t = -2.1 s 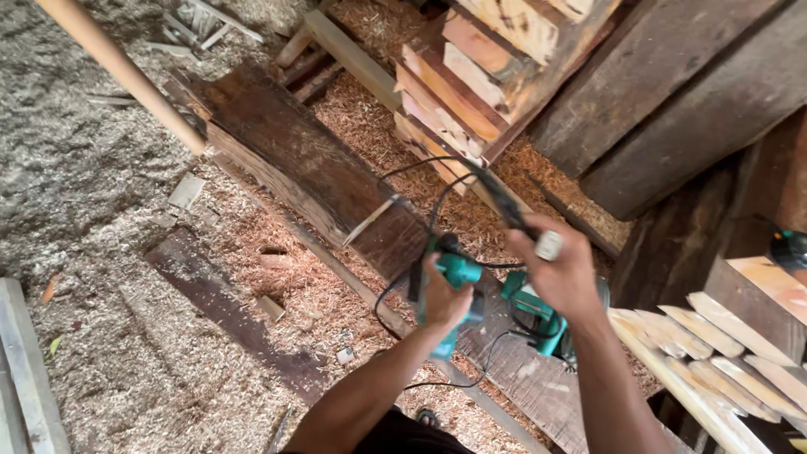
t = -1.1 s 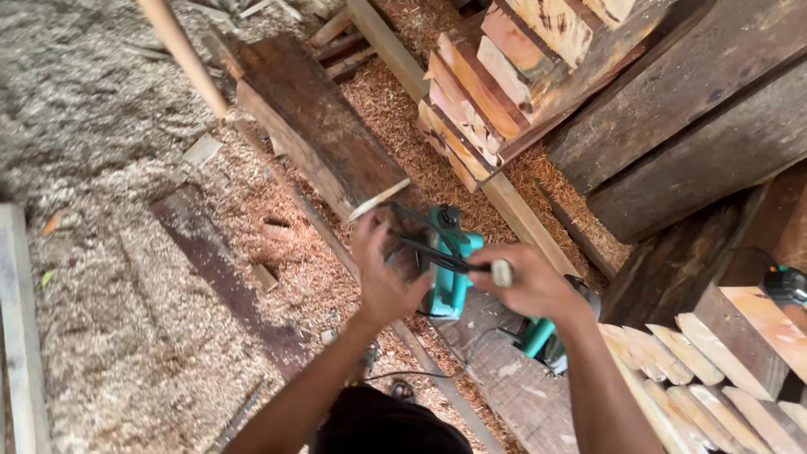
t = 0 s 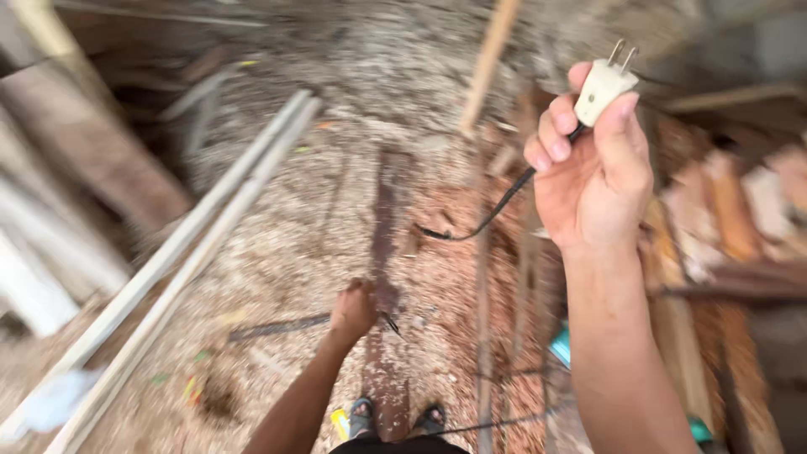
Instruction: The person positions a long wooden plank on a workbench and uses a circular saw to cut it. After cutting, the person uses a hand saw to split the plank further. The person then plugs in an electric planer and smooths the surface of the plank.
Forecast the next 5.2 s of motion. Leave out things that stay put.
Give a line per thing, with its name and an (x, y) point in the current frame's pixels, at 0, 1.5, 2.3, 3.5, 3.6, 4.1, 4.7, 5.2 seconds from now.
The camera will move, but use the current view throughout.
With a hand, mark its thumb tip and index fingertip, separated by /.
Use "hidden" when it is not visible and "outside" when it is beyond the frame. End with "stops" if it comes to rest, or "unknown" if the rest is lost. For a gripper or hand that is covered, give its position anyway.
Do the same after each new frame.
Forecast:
left hand: (374, 299)/(377, 287) outside unknown

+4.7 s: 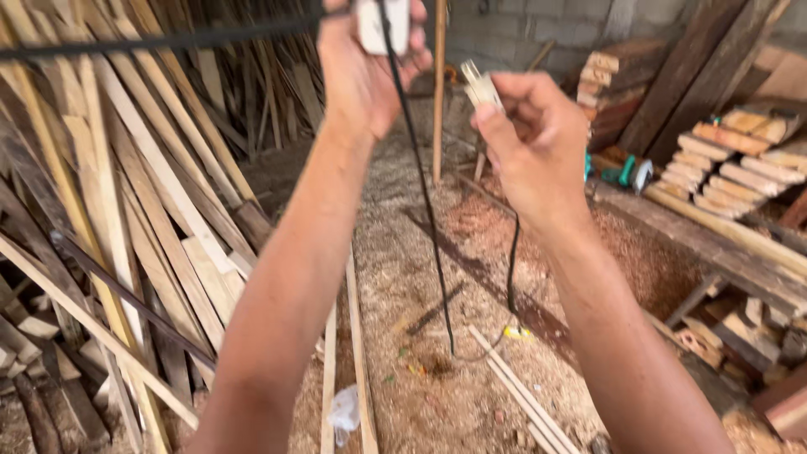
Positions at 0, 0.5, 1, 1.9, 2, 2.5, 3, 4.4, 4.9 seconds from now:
white plug with black cord: (482, 92) (435, 58) (411, 33) (415, 23) (409, 21) (407, 32) hidden hidden hidden
left hand: outside/(402, 2) outside outside outside outside (374, 24)/(398, 21) (502, 293)/(462, 248) (631, 202)/(603, 177) (635, 221)/(645, 216)
right hand: (478, 108)/(484, 87) (430, 71)/(445, 54) (406, 48)/(421, 41) (409, 31)/(424, 27) (408, 31)/(422, 28) (416, 57)/(423, 21) (500, 328)/(497, 315) (586, 162)/(589, 168) unknown

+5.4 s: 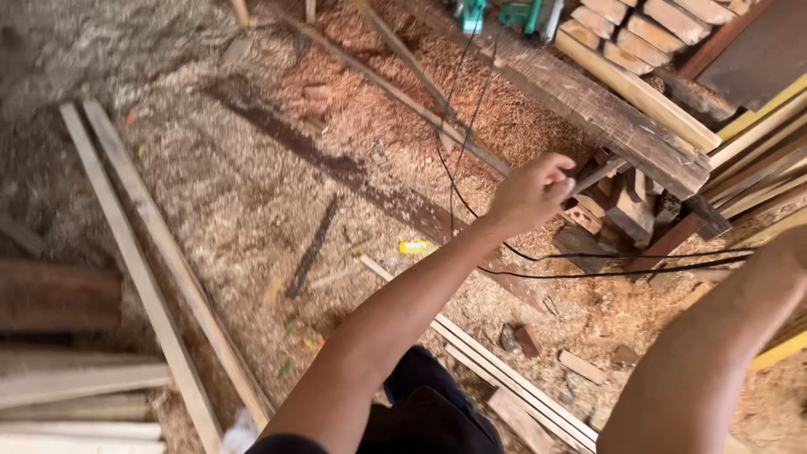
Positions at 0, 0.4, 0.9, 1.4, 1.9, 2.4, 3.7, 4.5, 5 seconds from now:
teal electric planer: (472, 13) (472, 13) (472, 13) (472, 13) (472, 13) (462, 20) outside outside outside
left hand: (570, 183)/(571, 170) (507, 105)/(508, 97) (476, 39)/(479, 27) outside outside outside outside outside outside
right hand: outside (604, 198)/(589, 201) (504, 58)/(499, 55) outside outside outside outside outside outside

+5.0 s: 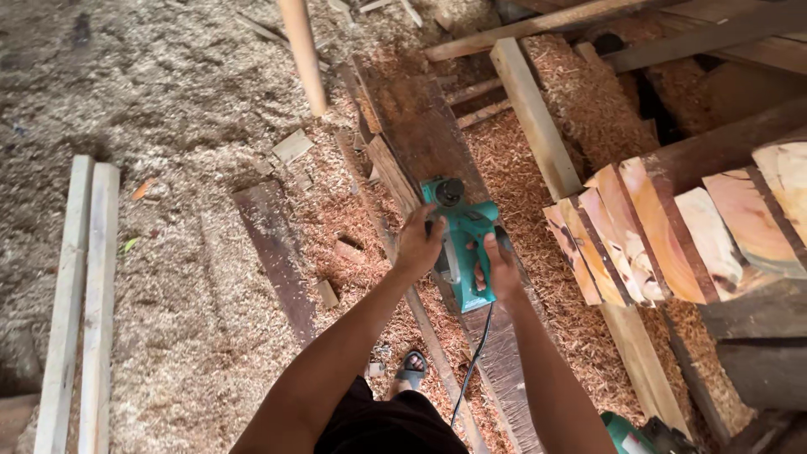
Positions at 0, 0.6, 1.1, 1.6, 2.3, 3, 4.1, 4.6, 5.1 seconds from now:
left hand: (443, 216)/(434, 199) (464, 239)/(450, 205) (462, 253)/(449, 219) (454, 235)/(441, 203) (436, 246)/(426, 216) (444, 238)/(433, 210) (458, 224)/(449, 192) (453, 222)/(443, 192) (446, 226)/(436, 199)
right hand: (491, 232)/(470, 250) (490, 233)/(471, 255) (481, 228)/(463, 248) (491, 238)/(470, 253) (485, 258)/(459, 271) (490, 253)/(467, 267) (492, 232)/(469, 245) stops

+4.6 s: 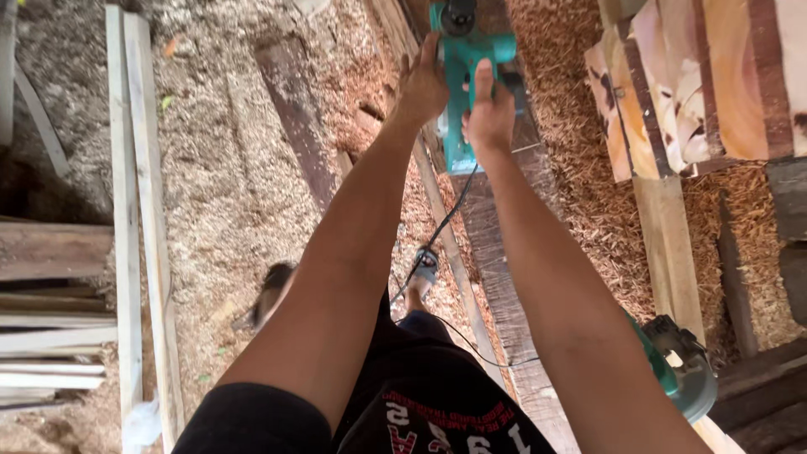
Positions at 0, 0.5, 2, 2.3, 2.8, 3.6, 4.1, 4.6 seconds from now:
left hand: (449, 50)/(438, 5) (442, 57)/(432, 19) (443, 62)/(434, 27) (450, 69)/(439, 27) (456, 80)/(448, 43) (461, 75)/(449, 40) (454, 60)/(442, 23) (450, 58)/(432, 20)
right hand: (487, 60)/(466, 84) (488, 64)/(466, 87) (487, 64)/(464, 88) (490, 67)/(469, 93) (504, 85)/(478, 110) (511, 80)/(483, 106) (499, 61)/(476, 85) (488, 57)/(465, 79)

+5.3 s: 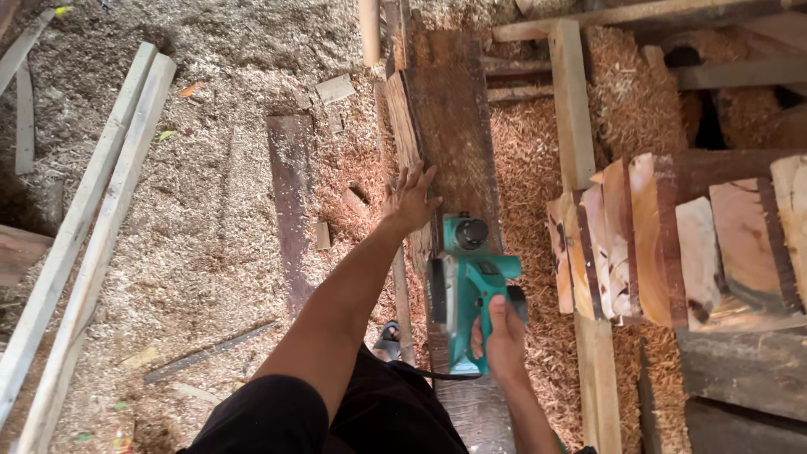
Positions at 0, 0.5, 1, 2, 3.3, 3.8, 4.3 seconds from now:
teal electric planer: (472, 294) (455, 326) (446, 242) (430, 175) (427, 116) (427, 121) (455, 304)
left hand: (443, 199)/(435, 163) (431, 201)/(433, 167) (404, 166)/(407, 137) (374, 128)/(369, 107) (366, 146)/(357, 125) (359, 144)/(348, 124) (424, 175)/(429, 140)
right hand: (502, 295)/(478, 306) (478, 346)/(460, 363) (467, 246)/(449, 263) (453, 168)/(436, 186) (446, 97)/(432, 123) (448, 97)/(430, 124) (475, 325)/(459, 339)

